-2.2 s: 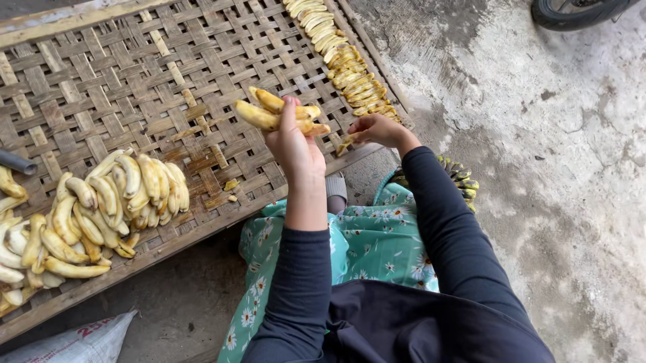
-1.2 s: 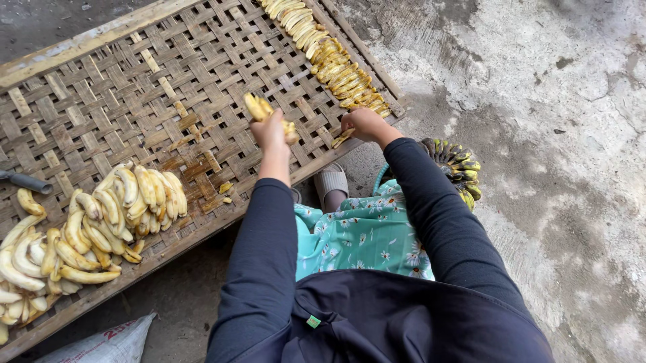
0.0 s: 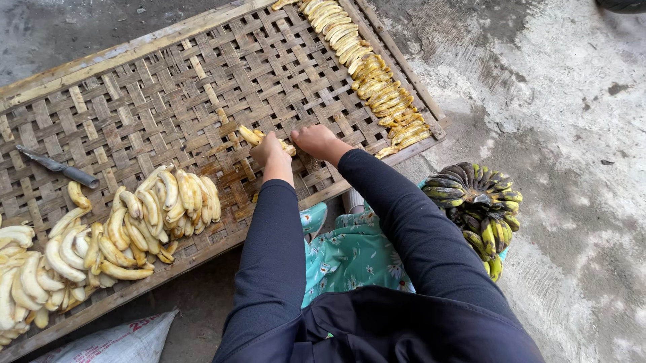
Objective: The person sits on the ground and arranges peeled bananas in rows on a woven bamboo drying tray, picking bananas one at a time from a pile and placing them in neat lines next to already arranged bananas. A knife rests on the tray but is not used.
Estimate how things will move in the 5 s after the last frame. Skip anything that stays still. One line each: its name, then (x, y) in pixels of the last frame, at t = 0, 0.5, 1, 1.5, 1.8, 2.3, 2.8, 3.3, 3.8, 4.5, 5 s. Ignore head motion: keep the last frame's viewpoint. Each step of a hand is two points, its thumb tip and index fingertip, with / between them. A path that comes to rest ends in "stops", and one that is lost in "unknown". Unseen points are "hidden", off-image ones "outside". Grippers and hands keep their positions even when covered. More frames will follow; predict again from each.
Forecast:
handful of peeled bananas: (262, 140) (286, 131) (301, 128) (285, 128) (270, 132) (287, 131) (328, 125) (325, 129) (346, 128) (350, 138) (350, 133)
split peeled banana: (291, 149) (323, 144) (323, 144) (323, 144) (332, 146) (351, 151) (379, 148) stops
left hand: (270, 131)/(264, 141) (296, 121)/(288, 127) (311, 124)/(300, 129) (297, 123)/(287, 128) (281, 125)/(270, 132) (296, 120)/(285, 128) (330, 105)/(335, 105) (330, 108)/(327, 112) (359, 124)/(350, 119) (366, 159)/(349, 147) (361, 138)/(347, 132)
right hand: (305, 143)/(296, 133) (350, 147)/(342, 148) (374, 154)/(364, 144) (350, 138)/(347, 127) (302, 150)/(294, 131) (346, 140)/(344, 135) (356, 125)/(355, 120) (350, 117)/(347, 112) (364, 142)/(362, 137) (366, 131)/(368, 124) (380, 138)/(384, 123)

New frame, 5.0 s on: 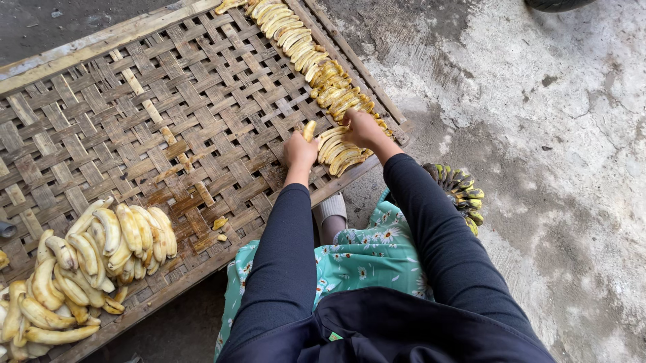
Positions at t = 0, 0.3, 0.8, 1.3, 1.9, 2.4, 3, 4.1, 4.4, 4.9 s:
handful of peeled bananas: (308, 134) (303, 131) (287, 129) (286, 121) (284, 129) (288, 122) (287, 122) hidden hidden hidden
left hand: (319, 139)/(305, 134) (314, 116)/(315, 114) (292, 115)/(284, 111) (286, 102)/(284, 98) (299, 121)/(291, 123) (290, 112)/(287, 108) (286, 119)/(280, 107) (275, 111)/(269, 99) (230, 28)/(207, 8) (95, 96)/(42, 71)
right hand: (339, 138)/(341, 122) (322, 125)/(323, 118) (304, 120)/(304, 112) (321, 117)/(321, 112) (316, 115)/(314, 109) (293, 127)/(289, 113) (313, 111)/(317, 105) (312, 96)/(307, 92) (209, 103)/(210, 94) (105, 192)/(105, 181)

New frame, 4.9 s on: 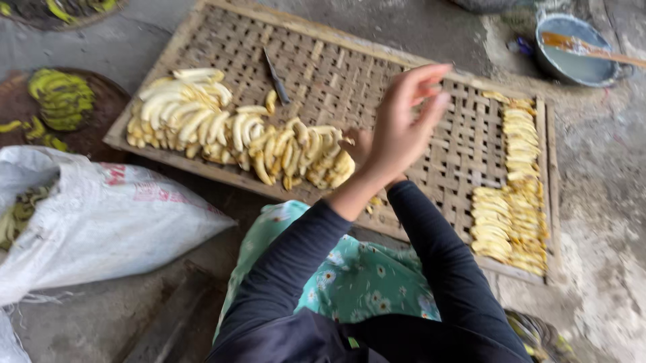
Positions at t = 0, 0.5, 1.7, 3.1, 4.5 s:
peeled banana slices: hidden (323, 147) (452, 155) (474, 207) (487, 199)
left hand: (444, 97)/(443, 71) (290, 104)/(283, 92) (453, 169)/(439, 146) (455, 223)/(451, 199) (253, 204)/(234, 200)
right hand: (330, 135)/(333, 130) (313, 159)/(334, 147) (452, 165)/(451, 158) (476, 202)/(474, 199) (409, 186)/(407, 178)

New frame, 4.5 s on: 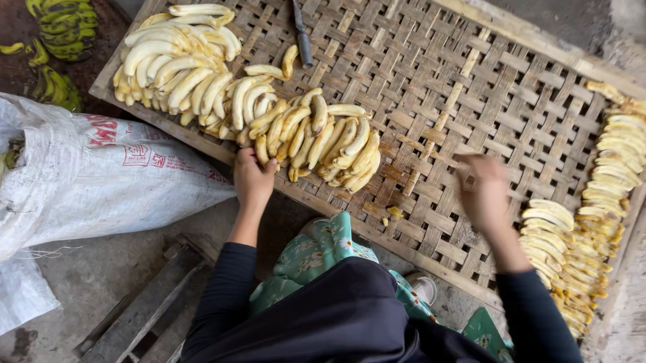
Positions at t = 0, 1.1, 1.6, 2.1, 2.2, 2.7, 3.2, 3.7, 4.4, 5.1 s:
handful of split bananas: hidden (280, 112) (282, 116) (389, 117) (455, 124) (526, 139) (522, 150) (512, 166) (507, 173) (515, 172)
curved peeled banana: hidden hidden hidden (441, 110) (446, 127) (470, 209) stops
small peeled banana: hidden hidden hidden (452, 133) (474, 157) (525, 179) stops
left hand: (275, 161)/(255, 154) (285, 128)/(287, 118) (284, 121)/(282, 118) (399, 127)/(414, 114) (474, 124)/(482, 116) (543, 135)/(541, 126) (526, 146)/(533, 143) (511, 161)/(510, 162) (510, 178)/(513, 168) (515, 177)/(522, 169)
right hand: (458, 172)/(458, 162) (318, 126)/(310, 116) (324, 138)/(309, 128) (438, 122)/(434, 119) (450, 143)/(445, 129) (477, 187)/(481, 176) (539, 200)/(543, 195) (520, 187)/(527, 171) (553, 196)/(558, 193) (550, 176)/(542, 171)

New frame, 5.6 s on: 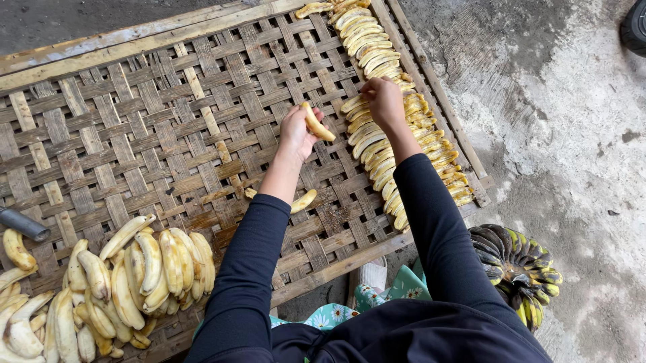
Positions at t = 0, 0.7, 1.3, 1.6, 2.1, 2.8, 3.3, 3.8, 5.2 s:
handful of split bananas: (317, 123) (303, 105) (301, 96) (298, 112) (312, 112) (357, 86) stops
curved peeled banana: (303, 202) (303, 202) (303, 202) (303, 202) (303, 202) (303, 202) (303, 202) (291, 210) (300, 215)
small peeled banana: (252, 194) (252, 194) (252, 194) (252, 194) (252, 194) (252, 194) (280, 198) (283, 193) (293, 151)
left hand: (305, 108)/(310, 101) (299, 101)/(304, 98) (305, 96)/(316, 95) (302, 96)/(307, 100) (316, 115)/(315, 97) (311, 120)/(295, 96) (277, 194)/(280, 186) (273, 197)/(279, 181) (302, 146)/(299, 141)
right hand: (363, 91)/(361, 89) (305, 120)/(305, 97) (319, 114)/(311, 90) (341, 80)/(336, 79) (350, 83)/(350, 75) (371, 78)/(366, 75) (311, 197)/(302, 181) (313, 206)/(299, 197) (380, 86)/(376, 82)

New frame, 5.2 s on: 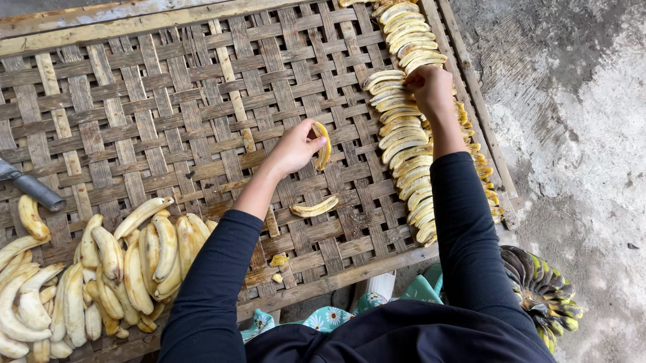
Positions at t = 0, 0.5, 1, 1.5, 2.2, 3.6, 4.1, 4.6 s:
curved peeled banana: (315, 209) (315, 209) (315, 209) (319, 205) (336, 207) (372, 61) hidden hidden
small peeled banana: (322, 144) (327, 129) (362, 76) (376, 69) (376, 69) hidden hidden hidden
left hand: (326, 138)/(323, 133) (324, 121)/(321, 119) (328, 207)/(323, 180) (324, 198)/(326, 185) (324, 205)/(331, 193) (318, 89)/(302, 80) (387, 61)/(378, 38) (63, 283)/(49, 285)
right hand: (412, 85)/(409, 80) (369, 83)/(376, 70) (378, 60)/(374, 57) (382, 67)/(384, 58) (350, 155)/(347, 146) (381, 51)/(382, 44) (383, 45)/(384, 40) (256, 70)/(248, 59)

